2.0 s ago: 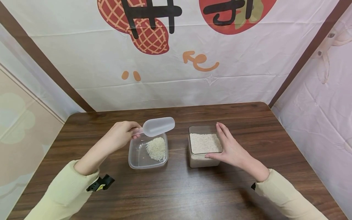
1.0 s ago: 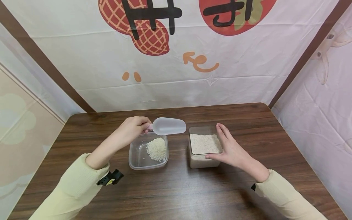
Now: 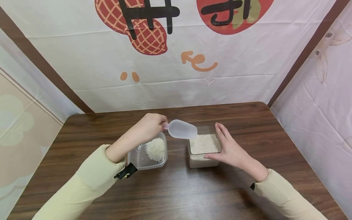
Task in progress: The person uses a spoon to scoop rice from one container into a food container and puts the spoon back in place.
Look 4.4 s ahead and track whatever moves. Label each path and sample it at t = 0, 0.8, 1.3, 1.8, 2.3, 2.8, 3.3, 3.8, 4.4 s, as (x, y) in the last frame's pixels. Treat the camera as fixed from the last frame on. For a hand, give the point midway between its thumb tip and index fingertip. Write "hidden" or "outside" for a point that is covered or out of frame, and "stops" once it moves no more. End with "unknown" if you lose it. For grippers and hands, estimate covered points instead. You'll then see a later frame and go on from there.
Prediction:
translucent plastic scoop: (181, 130) (188, 133) (192, 135) (197, 137) (201, 139) (203, 141) (205, 143) (208, 144) (211, 144)
left hand: (158, 126) (167, 128) (173, 129) (178, 131) (185, 133) (187, 135) (190, 137) (195, 140) (197, 143)

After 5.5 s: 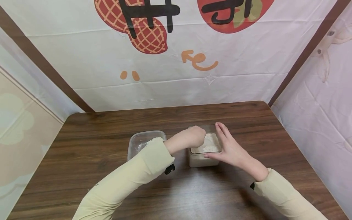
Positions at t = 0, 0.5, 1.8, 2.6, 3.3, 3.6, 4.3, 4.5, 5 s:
translucent plastic scoop: (207, 144) (206, 143) (207, 143) (205, 142) (206, 141) (205, 140) (203, 138) (203, 137) (201, 135)
left hand: (194, 140) (193, 139) (190, 140) (187, 139) (185, 140) (184, 138) (180, 137) (179, 136) (177, 135)

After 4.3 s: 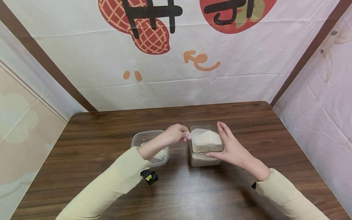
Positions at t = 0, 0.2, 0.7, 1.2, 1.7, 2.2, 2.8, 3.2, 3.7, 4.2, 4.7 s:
translucent plastic scoop: (205, 137) (205, 137) (203, 135) (199, 133) (194, 132) (184, 132) (173, 133) (165, 136) (157, 140) (150, 143) (147, 148)
left hand: (182, 136) (181, 136) (178, 134) (175, 133) (169, 134) (159, 134) (148, 135) (140, 139) (133, 142) (126, 145) (124, 148)

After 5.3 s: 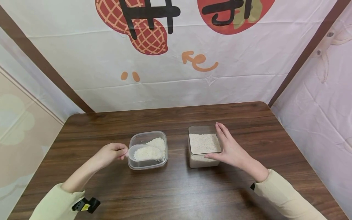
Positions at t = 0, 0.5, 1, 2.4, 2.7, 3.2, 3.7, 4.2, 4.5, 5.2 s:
translucent plastic scoop: (144, 153) (143, 155) (143, 156) (144, 145) (148, 141) (155, 134) (164, 129) (172, 127) (177, 126) (184, 126)
left hand: (121, 153) (120, 154) (120, 153) (122, 143) (125, 139) (132, 133) (140, 127) (148, 124) (152, 123) (161, 123)

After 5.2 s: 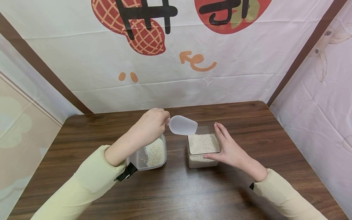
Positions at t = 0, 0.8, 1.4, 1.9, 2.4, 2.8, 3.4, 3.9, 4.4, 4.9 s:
translucent plastic scoop: (182, 126) (187, 128) (191, 131) (194, 131) (199, 133) (200, 135) (201, 139) (200, 141) stops
left hand: (159, 124) (167, 124) (174, 129) (179, 126) (186, 128) (188, 131) (188, 134) (187, 134) (187, 134) (188, 137)

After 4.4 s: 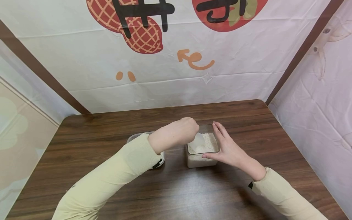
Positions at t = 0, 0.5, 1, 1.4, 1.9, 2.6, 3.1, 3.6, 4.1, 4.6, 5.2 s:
translucent plastic scoop: (199, 140) (200, 141) (202, 143) (204, 145) (207, 145) (209, 143) (208, 143) (206, 143) stops
left hand: (185, 134) (186, 136) (189, 139) (192, 141) (194, 142) (196, 141) (195, 141) (194, 140) (192, 140) (192, 139) (191, 137)

